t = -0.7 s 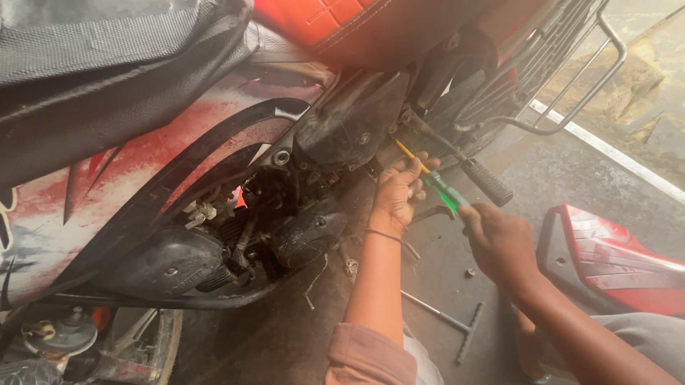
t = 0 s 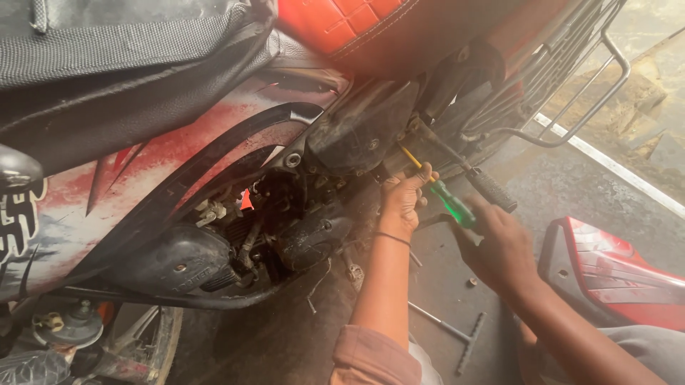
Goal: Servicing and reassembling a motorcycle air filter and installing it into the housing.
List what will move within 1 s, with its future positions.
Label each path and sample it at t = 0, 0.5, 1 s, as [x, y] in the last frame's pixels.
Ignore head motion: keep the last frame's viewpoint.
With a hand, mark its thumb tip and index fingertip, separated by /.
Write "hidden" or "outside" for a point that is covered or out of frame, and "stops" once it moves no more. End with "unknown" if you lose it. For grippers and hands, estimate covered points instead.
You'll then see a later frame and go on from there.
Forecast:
left hand: [428, 164]/[427, 168] [422, 178]/[427, 176] [369, 190]/[363, 180]
right hand: [455, 220]/[467, 201] [467, 205]/[462, 207] [458, 196]/[453, 196]

